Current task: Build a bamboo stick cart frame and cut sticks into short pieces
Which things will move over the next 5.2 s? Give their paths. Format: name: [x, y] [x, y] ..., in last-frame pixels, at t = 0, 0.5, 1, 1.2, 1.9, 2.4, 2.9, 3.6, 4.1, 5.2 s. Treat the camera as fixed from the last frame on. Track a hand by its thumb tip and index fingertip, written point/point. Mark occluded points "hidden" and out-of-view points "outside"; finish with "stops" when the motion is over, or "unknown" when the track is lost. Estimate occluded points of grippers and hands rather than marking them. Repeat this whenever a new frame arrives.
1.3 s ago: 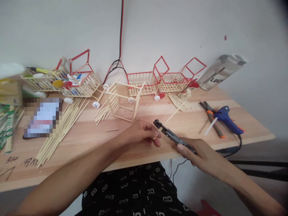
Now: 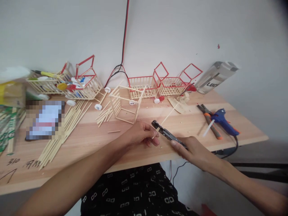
black cutting pliers: [170, 136] [169, 136] [168, 135] [168, 134] [187, 105] [188, 100] [179, 104] [172, 107] [172, 107] [176, 104]
long bamboo stick: [168, 116] [166, 117] [165, 117] [160, 114] stops
short bamboo piece: hidden hidden hidden [154, 135] [160, 134] [111, 122] [130, 87] [130, 88] [130, 88] [114, 127]
left hand: [162, 134]/[159, 138] [161, 135]/[158, 138] [161, 135]/[157, 138] [161, 134]/[157, 137] [163, 135]/[161, 139] [115, 124]/[112, 130] [130, 90]/[125, 95] [127, 93]/[123, 98] [126, 93]/[122, 99] [113, 128]/[108, 132]
right hand: [170, 142]/[176, 151] [170, 141]/[180, 151] [169, 141]/[179, 151] [170, 140]/[182, 151] [187, 104]/[179, 116] [187, 100]/[177, 107] [174, 108]/[167, 114] [167, 116]/[163, 121] [167, 117]/[162, 121] [170, 111]/[165, 116]

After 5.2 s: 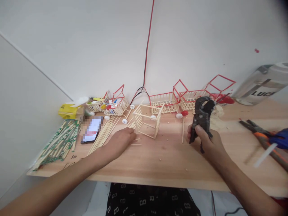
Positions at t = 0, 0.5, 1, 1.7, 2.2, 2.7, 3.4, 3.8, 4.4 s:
black cutting pliers: [202, 120] [210, 117] [239, 114] [233, 113] [218, 114] [215, 115] [212, 115] [214, 115] [211, 116]
long bamboo stick: [183, 130] [183, 130] [186, 123] [195, 119] [197, 125] [197, 125] [197, 123] [198, 122] [196, 123]
left hand: [136, 140]/[132, 143] [147, 146]/[141, 151] [187, 137]/[184, 137] [187, 132]/[186, 135] [192, 132]/[188, 138] [195, 134]/[192, 138] [197, 137]/[193, 134] [193, 137]/[195, 139] [194, 129]/[195, 137]
right hand: [195, 128]/[190, 133] [203, 122]/[194, 129] [230, 119]/[210, 123] [216, 119]/[205, 124] [197, 122]/[196, 128] [195, 123]/[195, 128] [194, 124]/[195, 130] [196, 123]/[197, 127] [193, 125]/[195, 131]

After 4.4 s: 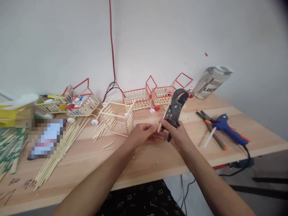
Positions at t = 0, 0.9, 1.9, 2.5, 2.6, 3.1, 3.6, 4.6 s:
black cutting pliers: [175, 111] [189, 143] [163, 149] [162, 148] [162, 148] [163, 149] [163, 150] [160, 149]
long bamboo stick: [163, 119] [169, 114] [156, 129] [154, 131] [154, 131] [154, 132] [154, 133] [153, 135]
left hand: [161, 125]/[163, 131] [164, 132]/[162, 137] [146, 145]/[145, 149] [139, 148]/[144, 151] [139, 147]/[144, 150] [140, 146]/[144, 151] [140, 146]/[144, 151] [142, 152]/[146, 153]
right hand: [161, 120]/[163, 126] [196, 150]/[194, 163] [164, 156]/[171, 167] [161, 159]/[166, 164] [161, 159]/[165, 163] [161, 159]/[160, 156] [161, 159]/[161, 158] [160, 156]/[171, 168]

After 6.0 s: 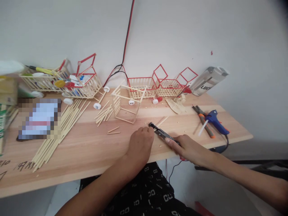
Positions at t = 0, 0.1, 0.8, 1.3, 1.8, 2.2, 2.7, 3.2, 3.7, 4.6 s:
black cutting pliers: [164, 135] [164, 135] [174, 127] [177, 98] [172, 102] [174, 101] [171, 102] [170, 102] stops
left hand: [146, 136]/[150, 135] [146, 135]/[150, 135] [131, 132]/[132, 135] [119, 127]/[120, 131] [130, 118]/[130, 122] [129, 116]/[130, 120] stops
right hand: [165, 138]/[175, 151] [165, 139]/[176, 152] [176, 127]/[176, 142] [182, 96]/[169, 107] [176, 100]/[165, 110] [178, 101]/[166, 109] [175, 103]/[165, 110] [173, 103]/[165, 109] [173, 104]/[165, 110] [170, 104]/[163, 111]

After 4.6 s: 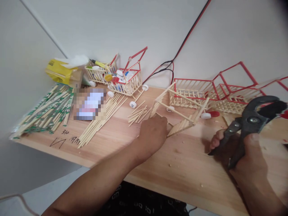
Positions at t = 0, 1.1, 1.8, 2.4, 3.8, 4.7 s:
black cutting pliers: [247, 127] [249, 127] [246, 127] [247, 127] [262, 130] outside
left hand: [164, 126]/[163, 128] [154, 126]/[157, 127] [158, 125]/[157, 126] [153, 124]/[156, 124] [144, 138]/[144, 141] [151, 154]/[155, 161]
right hand: [253, 136]/[224, 136] [256, 134]/[224, 136] [248, 134]/[222, 136] [248, 133]/[223, 136] [265, 137]/[228, 136] outside

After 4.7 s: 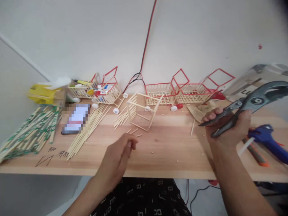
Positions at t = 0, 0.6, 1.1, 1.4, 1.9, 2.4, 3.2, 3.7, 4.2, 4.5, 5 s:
black cutting pliers: [245, 107] [273, 111] [259, 114] [243, 113] [239, 113] [238, 112] [229, 108] [207, 136] [190, 130] stops
long bamboo stick: [193, 127] [192, 142] [192, 158] hidden hidden hidden [135, 143] [179, 151] [176, 147] [174, 147] [174, 148]
left hand: [130, 142]/[135, 148] [196, 128]/[196, 129] [171, 159]/[176, 162] [130, 140]/[130, 143] [126, 142]/[126, 145] [125, 144]/[125, 150] [143, 150]/[143, 150] [184, 154]/[180, 156] [179, 149]/[178, 152] [178, 150]/[175, 154] [179, 151]/[177, 154]
right hand: [255, 110]/[220, 114] [275, 112]/[245, 113] [273, 112]/[240, 113] [257, 110]/[225, 114] [254, 109]/[223, 114] [253, 108]/[222, 113] [229, 112]/[211, 116] [202, 145]/[191, 150] [178, 141]/[182, 146] [174, 140]/[179, 145] [175, 139]/[181, 149]

